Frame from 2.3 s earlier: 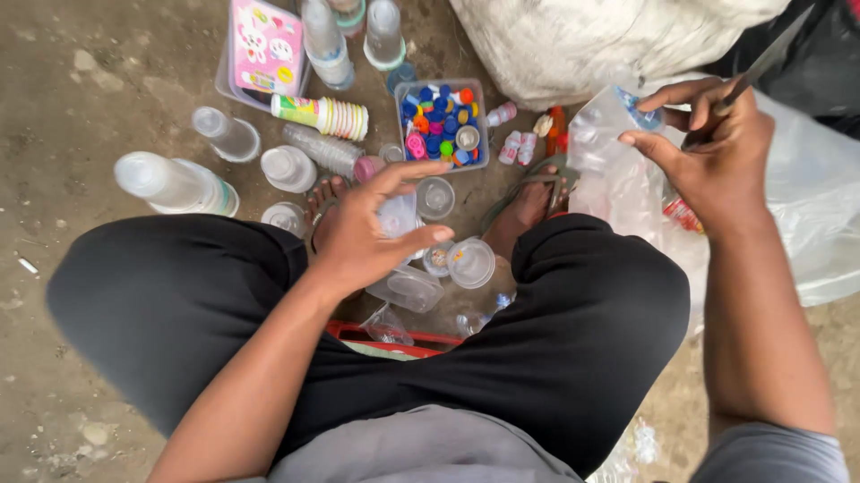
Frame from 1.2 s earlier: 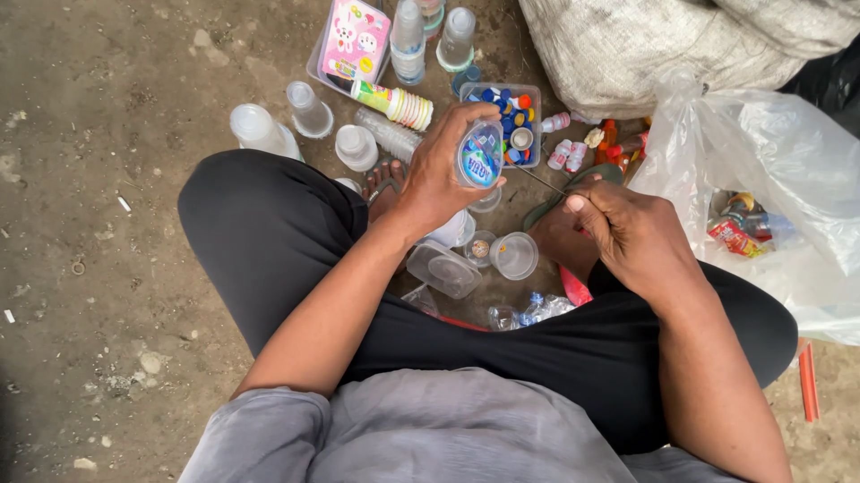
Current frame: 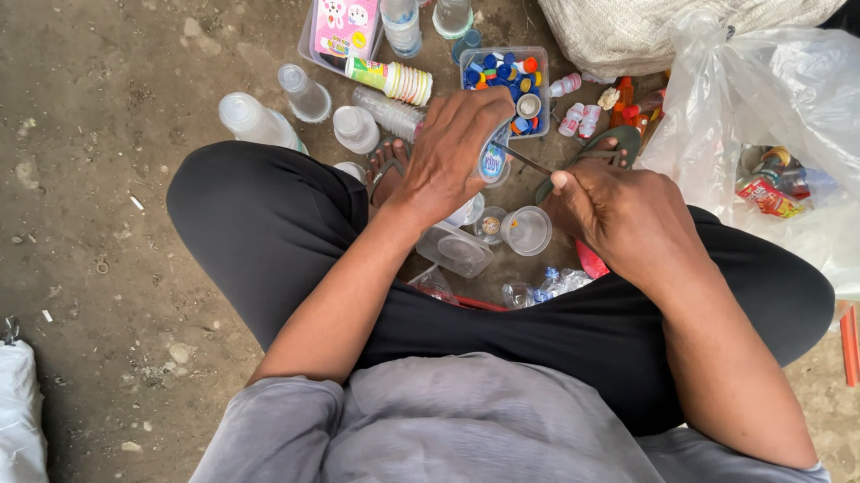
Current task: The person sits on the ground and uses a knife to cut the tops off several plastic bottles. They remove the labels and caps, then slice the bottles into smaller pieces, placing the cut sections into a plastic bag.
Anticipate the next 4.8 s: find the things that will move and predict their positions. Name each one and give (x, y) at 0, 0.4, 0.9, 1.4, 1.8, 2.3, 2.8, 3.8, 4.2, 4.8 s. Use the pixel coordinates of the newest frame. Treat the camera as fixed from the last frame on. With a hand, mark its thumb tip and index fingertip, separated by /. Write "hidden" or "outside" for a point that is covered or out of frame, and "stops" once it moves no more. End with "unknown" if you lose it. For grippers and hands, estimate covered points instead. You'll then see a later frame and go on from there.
knife with wooden handle: (532, 164) (536, 169) (543, 170) (551, 172) (546, 163) (556, 161) (550, 138) (555, 121) (559, 137) (630, 94)
clear plastic Aqua cup: (488, 152) (498, 157) (489, 144) (513, 168) (502, 163) (507, 164) (521, 156) (503, 184) (503, 190) (498, 192)
blue film cup lid: (494, 154) (503, 163) (492, 144) (520, 169) (510, 164) (513, 165) (526, 156) (524, 172) (528, 175) (534, 166)
left hand: (509, 159)/(513, 109) (513, 176)/(522, 117) (513, 188)/(504, 105) (532, 220)/(536, 136) (521, 221)/(525, 133) (527, 230)/(528, 140) (555, 183)/(534, 117) (524, 164)/(523, 154) (520, 160)/(517, 160) (482, 147)/(485, 162)
right hand: (563, 179)/(580, 197) (564, 183)/(587, 198) (602, 181)/(599, 170) (582, 174)/(602, 174) (571, 168)/(596, 170) (595, 168)/(611, 165) (521, 181)/(533, 176) (521, 169)/(529, 168) (525, 177)/(533, 176) (584, 146)/(580, 157)

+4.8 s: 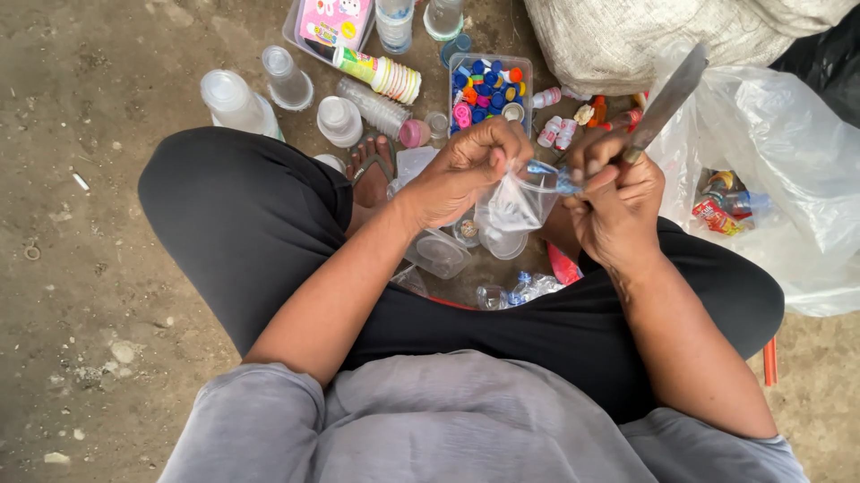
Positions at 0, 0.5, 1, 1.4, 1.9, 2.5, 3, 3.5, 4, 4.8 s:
knife with wooden handle: (654, 118) (646, 98) (630, 105) (652, 93) (569, 194) (558, 156) (556, 154) (553, 161) (587, 154) (571, 163)
clear plastic Aqua cup: (515, 200) (534, 194) (542, 170) (526, 189) (516, 190) (506, 191) (516, 194) (523, 178) (533, 160) (536, 185)
blue film cup lid: (551, 177) (575, 169) (568, 180) (600, 174) (554, 206) (552, 199) (550, 193) hidden hidden hidden
left hand: (505, 154)/(503, 168) (526, 162)/(529, 176) (564, 201)/(561, 205) (546, 246)/(498, 197) (533, 208)/(513, 143) (520, 176)/(513, 187) (538, 205)/(529, 199) (545, 196)/(532, 189) (562, 190)/(545, 190) (563, 236)/(532, 135)
right hand: (606, 163)/(595, 173) (620, 130)/(603, 148) (588, 150)/(592, 164) (614, 140)/(602, 136) (543, 221)/(537, 211) (527, 203)/(535, 205) (535, 206)/(549, 205) (534, 207)/(558, 206) (545, 189)/(554, 193) (545, 158)/(567, 170)

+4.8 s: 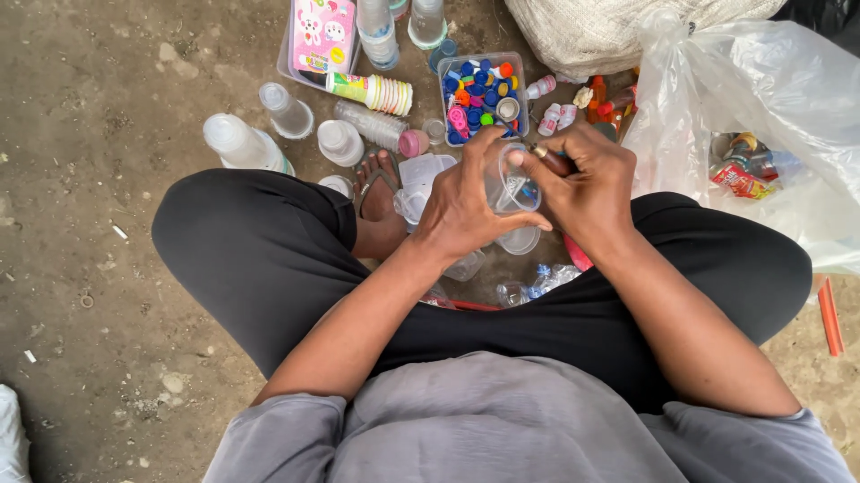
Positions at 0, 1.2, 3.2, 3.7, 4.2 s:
knife with wooden handle: (542, 153) (531, 119) hidden (723, 230) (616, 205)
clear plastic Aqua cup: (511, 180) (523, 184) hidden outside hidden
stack of clear cups with blue print: (378, 34) (378, 34) (378, 34) (418, 21) (474, 29)
left hand: (547, 225)/(498, 132) (529, 214)/(521, 163) (399, 6)/outside (429, 5)/outside (446, 20)/outside
right hand: (516, 153)/(539, 160) (507, 174)/(540, 173) (806, 133)/(786, 159) (700, 253)/(687, 258) (616, 215)/(620, 202)

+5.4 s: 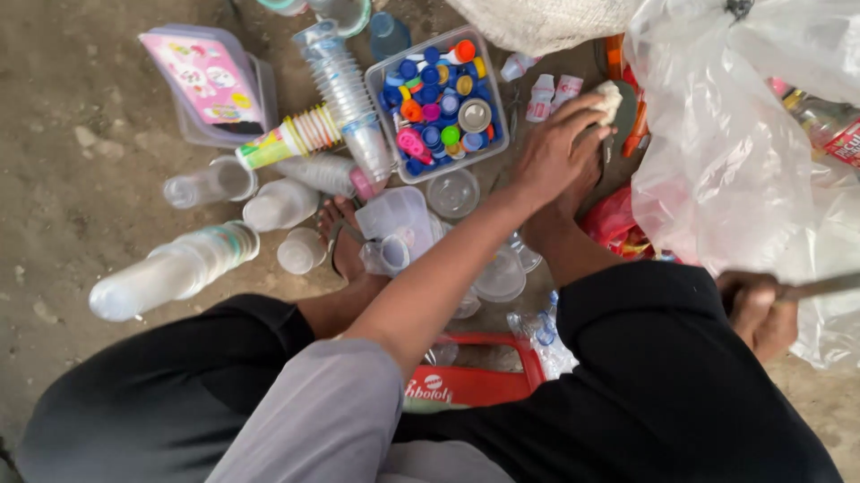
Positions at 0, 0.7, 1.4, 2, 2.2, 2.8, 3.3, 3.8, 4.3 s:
knife with wooden handle: (804, 290) (744, 270) (462, 136) (238, 30) (213, 17) (218, 21) stops
stack of clear cups with blue print: (347, 105) (347, 105) (322, 98) (256, 75) (236, 66) (233, 66) (237, 62) (252, 66) (234, 73)
left hand: (605, 131)/(608, 118) (426, 113)/(400, 84) (338, 73)/(269, 54) (260, 75)/(299, 73) (306, 89)/(257, 63) (288, 72)/(247, 58) (287, 66)/(239, 45) (298, 82)/(269, 66) (312, 144)/(290, 121)
right hand: (578, 198)/(579, 173) (695, 271)/(720, 292) (533, 147)/(548, 131) (260, 78)/(241, 45) (234, 61)/(215, 25) (226, 63)/(231, 40) (226, 60)/(231, 30) (235, 73)/(228, 26) (248, 76)/(240, 30)

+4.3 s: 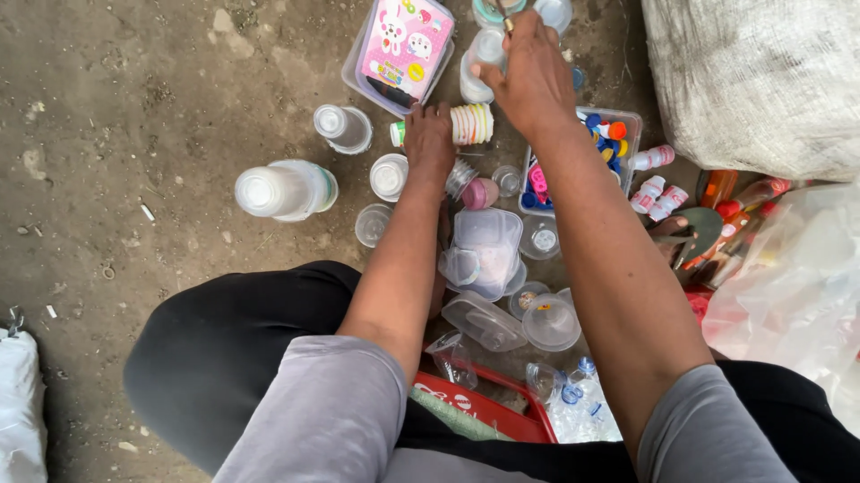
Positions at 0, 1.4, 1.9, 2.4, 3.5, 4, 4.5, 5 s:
knife with wooden handle: (505, 19) (670, 125) (708, 130) hidden (578, 164) (608, 170) (631, 156) hidden
stack of clear cups with blue print: (481, 64) (499, 54) stops
stack of colorful paper cups: (446, 127) (491, 142) (508, 143) hidden (515, 119) stops
left hand: (447, 143)/(444, 114) (472, 157)/(485, 128) (514, 160)/(523, 107) (808, 181)/(837, 168) (589, 157)/(572, 154) (619, 184)/(592, 171) (620, 205)/(599, 192) (673, 344)/(688, 321)
right hand: (484, 71)/(515, 36) (610, 147)/(637, 140) (677, 142)/(674, 148) outside/(833, 178) (752, 307)/(735, 300) (782, 332)/(794, 311) (848, 389)/outside outside

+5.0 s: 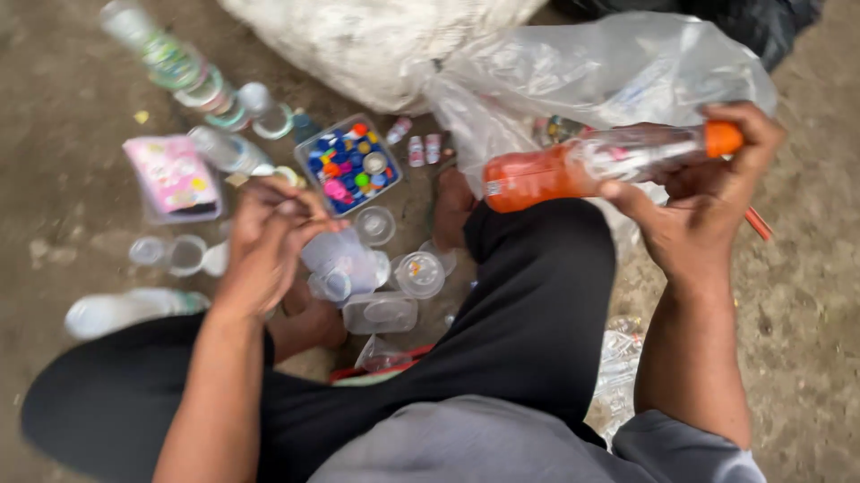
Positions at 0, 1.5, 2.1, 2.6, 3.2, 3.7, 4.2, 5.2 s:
knife with wooden handle: hidden (210, 228) (193, 224) (225, 244) (240, 236) (265, 110) (235, 172) (251, 180)
plastic bottle with orange label: (598, 164) (282, 228) (264, 213) (259, 195) (264, 178) (257, 204) (251, 236) (208, 248)
orange bottle cap: (723, 138) (305, 155) (318, 139) (242, 169) hidden hidden hidden hidden
left hand: (294, 210)/(293, 193) (278, 270)/(237, 270) (262, 252)/(232, 263) (273, 237)/(256, 235) (282, 240)/(266, 220) (277, 252)/(244, 205) (272, 259)/(249, 210) (148, 258)/(180, 219)
right hand: (604, 184)/(718, 117) (304, 158)/(302, 149) (340, 149)/(312, 123) (253, 178)/(247, 164) (218, 259)/(227, 241) (259, 148)/(265, 152) (210, 223)/(256, 198) (246, 215)/(259, 219)

